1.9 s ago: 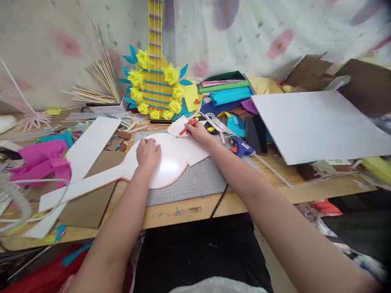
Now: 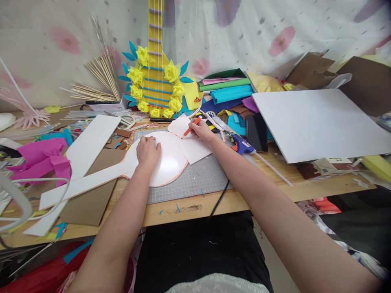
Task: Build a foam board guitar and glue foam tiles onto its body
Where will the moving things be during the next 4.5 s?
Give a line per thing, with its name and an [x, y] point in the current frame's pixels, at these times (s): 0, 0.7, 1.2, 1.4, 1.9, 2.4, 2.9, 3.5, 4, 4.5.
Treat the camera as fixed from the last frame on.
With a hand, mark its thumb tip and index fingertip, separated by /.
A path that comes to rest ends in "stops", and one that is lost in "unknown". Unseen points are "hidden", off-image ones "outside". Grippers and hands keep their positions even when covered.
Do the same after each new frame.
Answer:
orange marker pen: [191, 128] [194, 131] [193, 131] [196, 134] [193, 132] [195, 133] [197, 135] stops
right hand: [188, 125]/[191, 127] [190, 127]/[193, 131] [190, 129]/[193, 132] [192, 129]/[195, 132] [191, 128]/[194, 132] [192, 129]/[195, 132] [195, 131]/[197, 133] [194, 129]/[196, 132] [194, 130]/[196, 133] [193, 131]/[199, 134]

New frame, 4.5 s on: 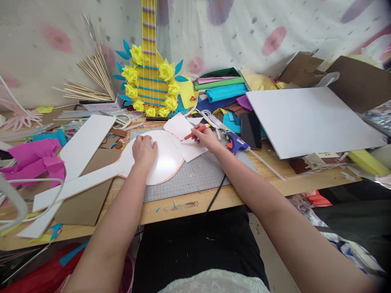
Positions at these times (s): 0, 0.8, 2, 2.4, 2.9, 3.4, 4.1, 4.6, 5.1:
orange marker pen: [193, 133] [196, 142] [197, 148] [198, 145] [198, 143] [202, 132] [200, 133] [195, 135] [192, 127]
left hand: [154, 143]/[151, 138] [154, 143]/[151, 139] [154, 143]/[151, 139] [154, 143]/[151, 138] [151, 139]/[150, 133] [164, 142]/[154, 117] [175, 145]/[170, 122] [179, 144]/[180, 125] [179, 141]/[181, 130]
right hand: [189, 129]/[194, 133] [193, 138]/[196, 141] [192, 145]/[195, 147] [194, 141]/[197, 144] [194, 140]/[197, 143] [201, 129]/[201, 132] [204, 126]/[198, 134] [195, 128]/[187, 138] [186, 117]/[180, 131]

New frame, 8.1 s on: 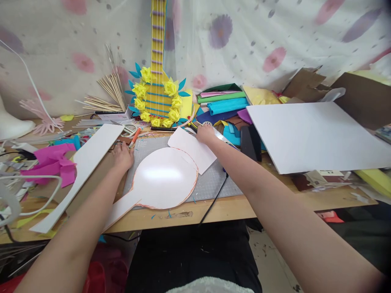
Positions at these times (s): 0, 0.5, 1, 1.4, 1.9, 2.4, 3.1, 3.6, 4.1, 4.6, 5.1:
white guitar-shaped foam board: [164, 177] [164, 177] [159, 174] [152, 176] [154, 177] [156, 178] [162, 179] [162, 178] [153, 174] [147, 175] [147, 177]
black and yellow utility knife: [194, 126] [194, 126] [205, 125] [192, 130] [188, 124] [201, 127] [199, 129] [202, 130] [204, 126] [191, 133] [188, 133]
brown cardboard sheet: [95, 183] [93, 171] stops
long white foam board offcut: [86, 164] [87, 154] [89, 151] stops
left hand: [132, 149]/[124, 142] [132, 139]/[131, 132] [170, 154]/[159, 141] [163, 156]/[157, 143] [165, 154]/[162, 142] [178, 155]/[177, 146] [184, 138]/[187, 132] [177, 138]/[175, 131] [176, 146]/[175, 138] [180, 153]/[176, 143] [181, 153]/[176, 143]
right hand: [199, 133]/[201, 128] [203, 135]/[205, 129] [206, 133]/[209, 129] [188, 133]/[189, 130] [185, 127]/[188, 122] [200, 134]/[205, 126] [198, 132]/[203, 129] [198, 131]/[201, 130] [201, 131]/[204, 127] [193, 139]/[194, 137] [187, 138]/[189, 135]

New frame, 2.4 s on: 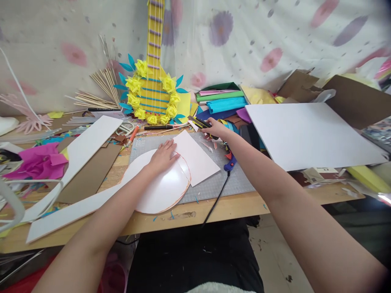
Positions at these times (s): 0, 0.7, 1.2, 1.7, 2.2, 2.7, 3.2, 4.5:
white guitar-shaped foam board: [155, 179] [162, 179] [162, 179] [152, 174] [146, 176] [146, 178] [146, 178] [152, 173]
black and yellow utility knife: [201, 125] [199, 127] [202, 129] [204, 124] [192, 132] [188, 131] [188, 131] [183, 138]
left hand: [178, 155]/[177, 145] [184, 137]/[186, 131] [177, 137]/[175, 129] [176, 145]/[174, 137] [181, 153]/[176, 142] [181, 152]/[175, 142] [161, 140]/[157, 125] [165, 143]/[160, 136]
right hand: [200, 133]/[205, 125] [198, 131]/[203, 128] [198, 130]/[201, 129] [201, 130]/[204, 126] [193, 138]/[194, 136] [187, 137]/[189, 134] [186, 137]/[188, 133] [186, 143]/[185, 142]

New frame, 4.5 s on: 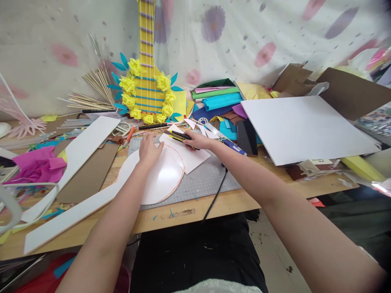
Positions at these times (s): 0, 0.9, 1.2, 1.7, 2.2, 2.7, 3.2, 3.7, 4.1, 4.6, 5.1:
black and yellow utility knife: [180, 137] [173, 140] [174, 139] [175, 140] [177, 143] [180, 145] [181, 147] [176, 136] [177, 140] [181, 142] [183, 146]
left hand: [162, 143]/[157, 135] [169, 159]/[171, 151] stops
right hand: [183, 141]/[182, 140] [178, 143]/[176, 140] [179, 143]/[176, 139] [180, 145]/[179, 142] [182, 148]/[180, 144] [185, 149]/[184, 146] [186, 151]/[185, 146] [181, 139]/[179, 136] [181, 143]/[180, 141] [185, 146]/[184, 142] [188, 150]/[187, 147]

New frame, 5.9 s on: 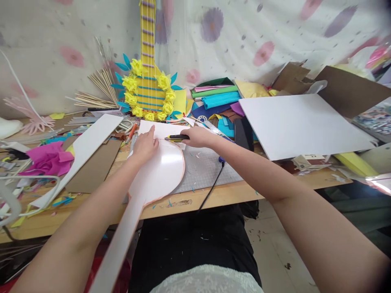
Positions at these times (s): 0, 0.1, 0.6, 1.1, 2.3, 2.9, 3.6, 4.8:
white guitar-shaped foam board: [155, 168] [153, 166] [148, 165] [148, 164] [148, 164] [148, 164] [148, 168] [148, 169]
black and yellow utility knife: [178, 138] [178, 133] [171, 135] [171, 136] [180, 142] [184, 146] [194, 132] [196, 134]
left hand: [155, 139]/[153, 126] [147, 138]/[143, 126] [157, 142]/[155, 135] [157, 142]/[155, 135] [157, 142]/[155, 135] [157, 142]/[155, 135] [159, 149]/[158, 133] [160, 146]/[140, 135]
right hand: [183, 141]/[182, 138] [181, 137]/[180, 134] [174, 137]/[173, 135] [176, 139]/[175, 138] [185, 145]/[185, 143] [189, 151]/[189, 148] [199, 139]/[197, 129] unknown

